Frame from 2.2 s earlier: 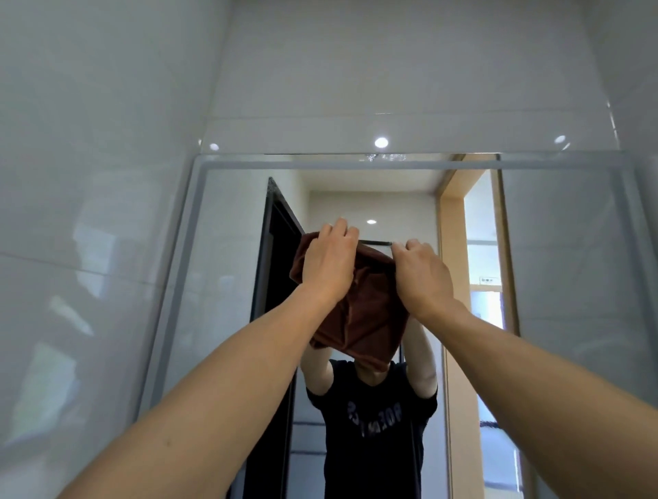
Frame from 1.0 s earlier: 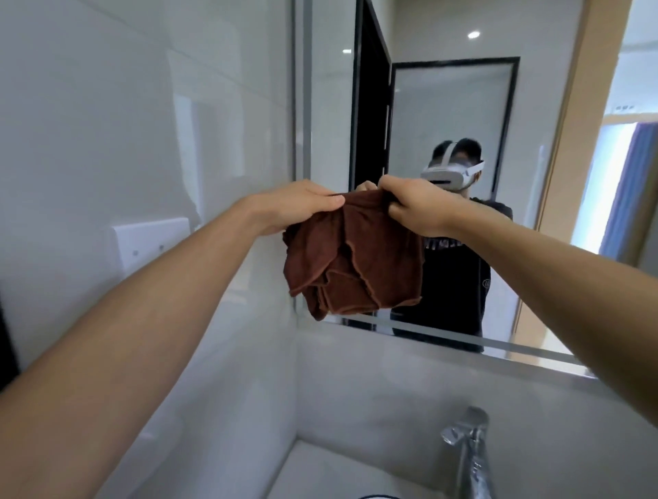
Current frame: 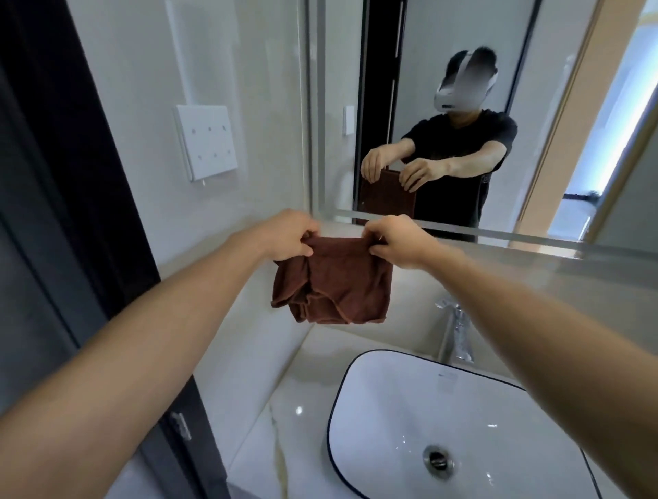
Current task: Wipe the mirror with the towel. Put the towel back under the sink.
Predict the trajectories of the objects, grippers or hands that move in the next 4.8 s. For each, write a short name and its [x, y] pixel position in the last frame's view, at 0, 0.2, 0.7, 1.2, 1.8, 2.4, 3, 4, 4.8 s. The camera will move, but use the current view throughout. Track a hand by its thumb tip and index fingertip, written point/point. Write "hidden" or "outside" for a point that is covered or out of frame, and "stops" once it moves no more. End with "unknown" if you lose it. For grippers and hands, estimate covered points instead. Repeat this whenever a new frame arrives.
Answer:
brown towel: [335, 280] [319, 338] [296, 396] [280, 448] [295, 428] stops
white spray bottle with green trigger: hidden hidden hidden hidden hidden outside outside outside [576, 252]
left hand: [309, 253]/[314, 245] [294, 310]/[298, 302] [263, 374]/[272, 367] [260, 384]/[268, 383] [287, 360]/[296, 362] [401, 258]/[401, 256] outside outside [556, 124]/[569, 115]
right hand: [374, 248]/[365, 244] [358, 309]/[347, 305] [334, 375]/[321, 373] [312, 419]/[305, 415] [342, 378]/[332, 368] [420, 275]/[429, 260] outside outside [597, 164]/[576, 162]

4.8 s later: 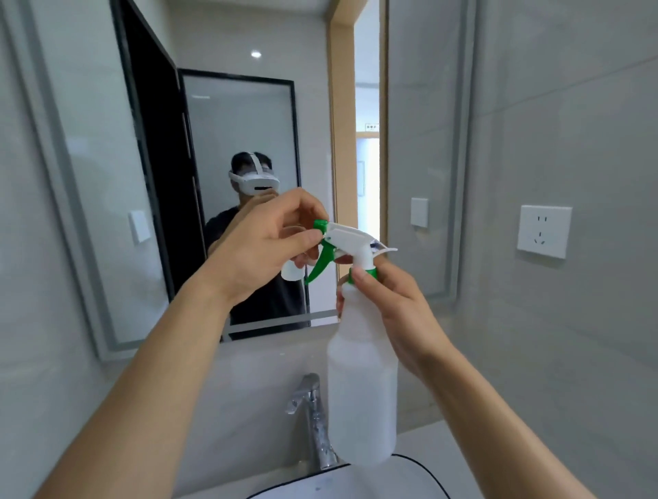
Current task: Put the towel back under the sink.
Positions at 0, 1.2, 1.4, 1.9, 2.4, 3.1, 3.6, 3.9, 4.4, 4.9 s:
white spray bottle with green trigger: [362, 360] [344, 347] [346, 348] [355, 333] [288, 300] hidden hidden hidden outside outside
left hand: [314, 237]/[321, 230] [307, 194]/[300, 224] [310, 198]/[304, 216] [295, 227]/[302, 212] [327, 345]/[254, 306] unknown
right hand: [351, 270]/[339, 267] [338, 255]/[325, 251] [341, 251]/[325, 245] [347, 231]/[329, 226] [262, 209]/[247, 215] unknown

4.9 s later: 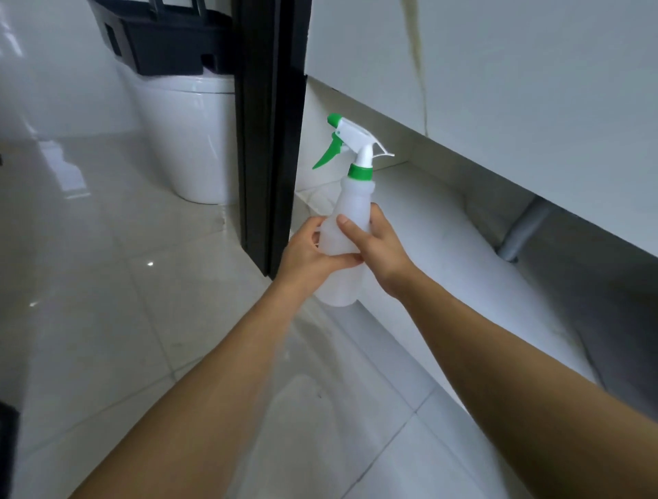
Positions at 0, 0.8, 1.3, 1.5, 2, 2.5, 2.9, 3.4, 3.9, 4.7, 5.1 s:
white spray bottle with green trigger: [347, 223] [453, 265] [542, 283] [535, 279] [549, 280] [547, 282] [546, 283] [551, 284] [551, 284] hidden hidden
left hand: [367, 257]/[339, 225] [478, 267]/[444, 268] [577, 285]/[518, 271] [557, 290]/[518, 272] [553, 313]/[529, 263] [517, 292]/[513, 277] [519, 291]/[514, 279] [514, 271]/[511, 259] [420, 222]/[426, 223] outside outside
right hand: [338, 217]/[348, 209] [462, 239]/[441, 251] [552, 254]/[535, 260] [543, 256]/[537, 254] [543, 288]/[548, 268] [535, 285]/[557, 271] [539, 286]/[555, 271] [580, 296]/[576, 294] [463, 236]/[455, 228] outside outside

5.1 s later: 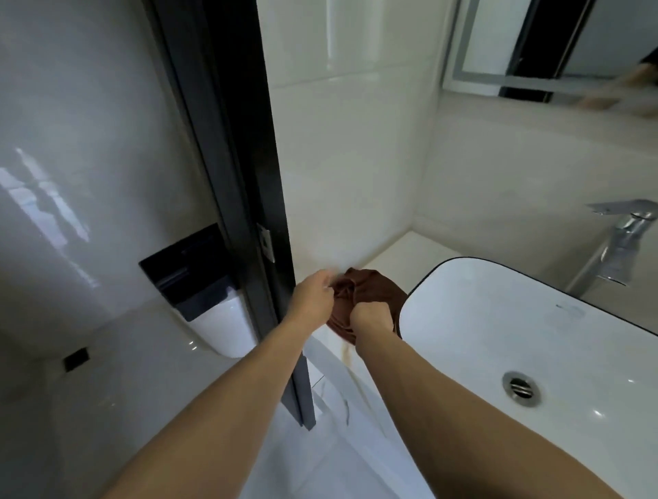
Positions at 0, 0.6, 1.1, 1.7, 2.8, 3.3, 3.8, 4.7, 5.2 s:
brown towel: [365, 297] [365, 305] [362, 312] [362, 319] [451, 103] [463, 48] [449, 44] [442, 88] [392, 131]
left hand: [327, 289]/[336, 276] [355, 287]/[359, 287] [355, 278]/[356, 281] [353, 281]/[360, 279] [443, 76]/[449, 47] outside outside outside [395, 13]/[375, 18]
right hand: [347, 306]/[352, 303] [366, 307]/[368, 303] [378, 303]/[377, 302] [392, 293]/[393, 288] [563, 63]/[543, 51] [555, 16]/outside [548, 11]/outside [444, 2]/[432, 27] [424, 66]/[413, 37]

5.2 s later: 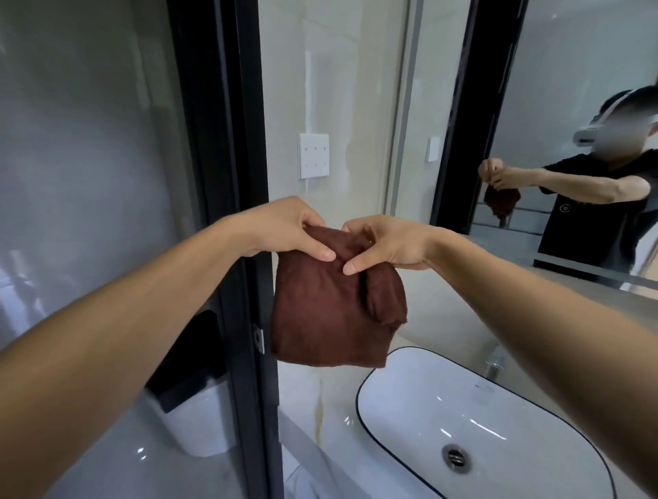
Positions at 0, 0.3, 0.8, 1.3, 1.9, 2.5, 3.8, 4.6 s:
brown towel: [335, 300] [271, 349] [221, 379] outside outside outside outside outside
left hand: [333, 260]/[327, 255] [257, 321]/[245, 310] [177, 349]/[165, 346] outside outside outside outside/[370, 485] outside/[374, 498]
right hand: [347, 275]/[343, 259] [333, 315]/[315, 310] [238, 330]/[242, 324] [242, 493]/[245, 482] outside outside outside outside

